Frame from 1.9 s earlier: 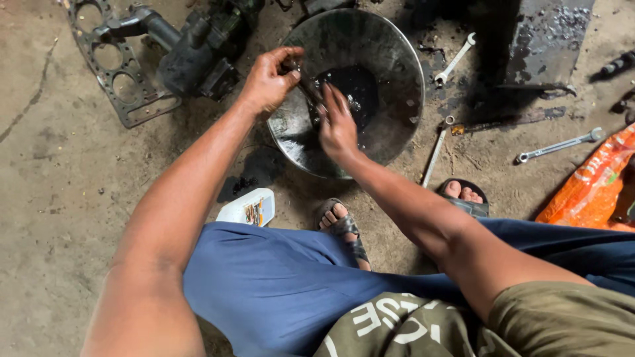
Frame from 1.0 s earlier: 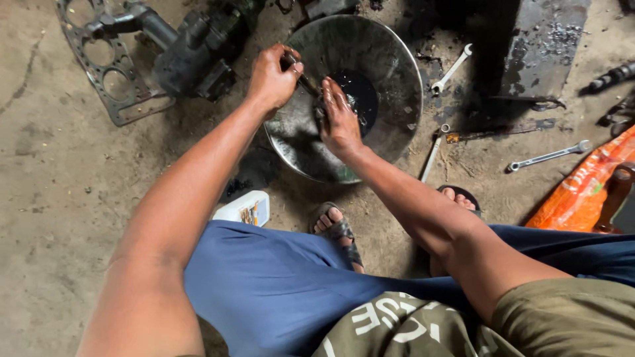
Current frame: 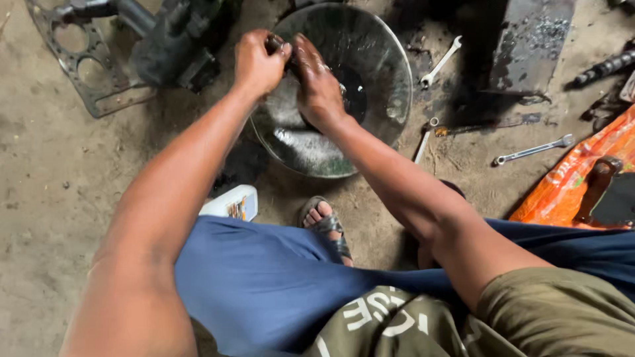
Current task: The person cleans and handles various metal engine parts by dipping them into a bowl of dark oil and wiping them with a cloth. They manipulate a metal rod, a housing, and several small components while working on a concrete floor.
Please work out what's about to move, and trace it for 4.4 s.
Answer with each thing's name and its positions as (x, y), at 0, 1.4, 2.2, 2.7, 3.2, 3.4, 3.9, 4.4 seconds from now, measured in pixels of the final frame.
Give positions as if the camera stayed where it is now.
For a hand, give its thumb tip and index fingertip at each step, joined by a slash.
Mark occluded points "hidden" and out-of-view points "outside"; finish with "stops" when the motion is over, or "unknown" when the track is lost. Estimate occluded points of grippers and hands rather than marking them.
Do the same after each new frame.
metal shaft with flanged end: (292, 63) (299, 75) (305, 67) (317, 74) (308, 94) (303, 94) (287, 94) (293, 95)
small oil-soaked dark rag: hidden (327, 111) (313, 63) (332, 61) (346, 59) (338, 96) (293, 97) (305, 112)
left hand: (288, 55)/(278, 56) (286, 53)/(282, 44) (299, 77)/(288, 31) (331, 81)/(324, 69) (312, 68)/(307, 65) (290, 61)/(289, 59) (260, 65)/(275, 48) (255, 60)/(273, 42)
right hand: (310, 88)/(301, 46) (335, 115)/(325, 86) (303, 70)/(304, 37) (313, 64)/(318, 47) (340, 69)/(340, 45) (359, 112)/(324, 91) (288, 98)/(287, 71) (312, 116)/(303, 80)

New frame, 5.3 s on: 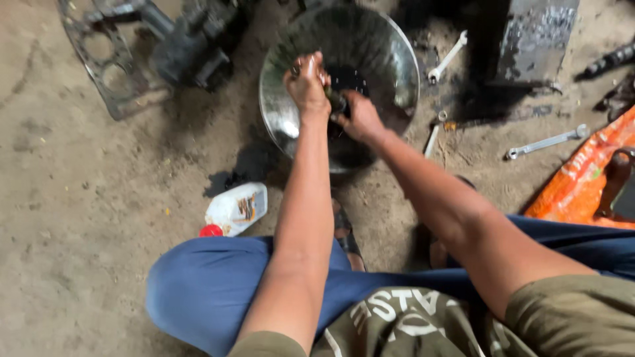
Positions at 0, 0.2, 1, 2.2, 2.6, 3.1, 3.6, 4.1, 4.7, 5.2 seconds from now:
metal shaft with flanged end: (322, 89) (330, 81) (319, 68) (303, 102) (317, 100) (320, 108) (297, 104) (306, 99) (312, 101) (299, 92)
small oil-soaked dark rag: hidden hidden hidden hidden hidden hidden (361, 108) (350, 71) (351, 84) (352, 94)
left hand: (320, 51)/(314, 66) (329, 52)/(325, 62) (315, 27)/(316, 31) (273, 82)/(280, 97) (288, 81)/(291, 95) (295, 90)/(301, 96) (272, 94)/(283, 94) (282, 92)/(301, 89) (299, 86)/(302, 99) (309, 79)/(299, 81)
right hand: (334, 120)/(343, 96) (341, 114)/(345, 100) (331, 107)/(340, 95) (340, 90)/(340, 85) (368, 59)/(353, 65) (371, 59)/(362, 86) (358, 121)/(350, 108) (347, 68)/(346, 60) (365, 49)/(343, 63) (353, 116)/(348, 91)

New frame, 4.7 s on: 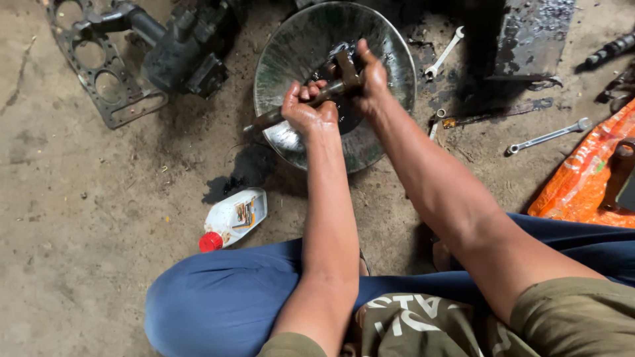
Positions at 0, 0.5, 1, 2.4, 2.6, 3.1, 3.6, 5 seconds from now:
metal shaft with flanged end: (310, 100) (295, 93) (302, 85) (315, 90) (314, 91) (314, 88) (310, 95) (308, 93)
small oil-soaked dark rag: (349, 80) (351, 89) (334, 84) (336, 87) (329, 89) hidden hidden (360, 84)
left hand: (295, 86)/(299, 99) (304, 79)/(294, 82) (318, 84)/(308, 80) (325, 95)/(321, 93) (327, 97)/(322, 99) (325, 91)/(319, 94) (319, 98)/(317, 94) (321, 89)/(310, 86)
right hand: (362, 42)/(339, 58) (353, 112)/(347, 86) (325, 91)/(324, 72) (323, 105)/(329, 100) (323, 108)/(324, 94) (322, 109)/(322, 96) (316, 112)/(316, 104) (347, 96)/(360, 79)

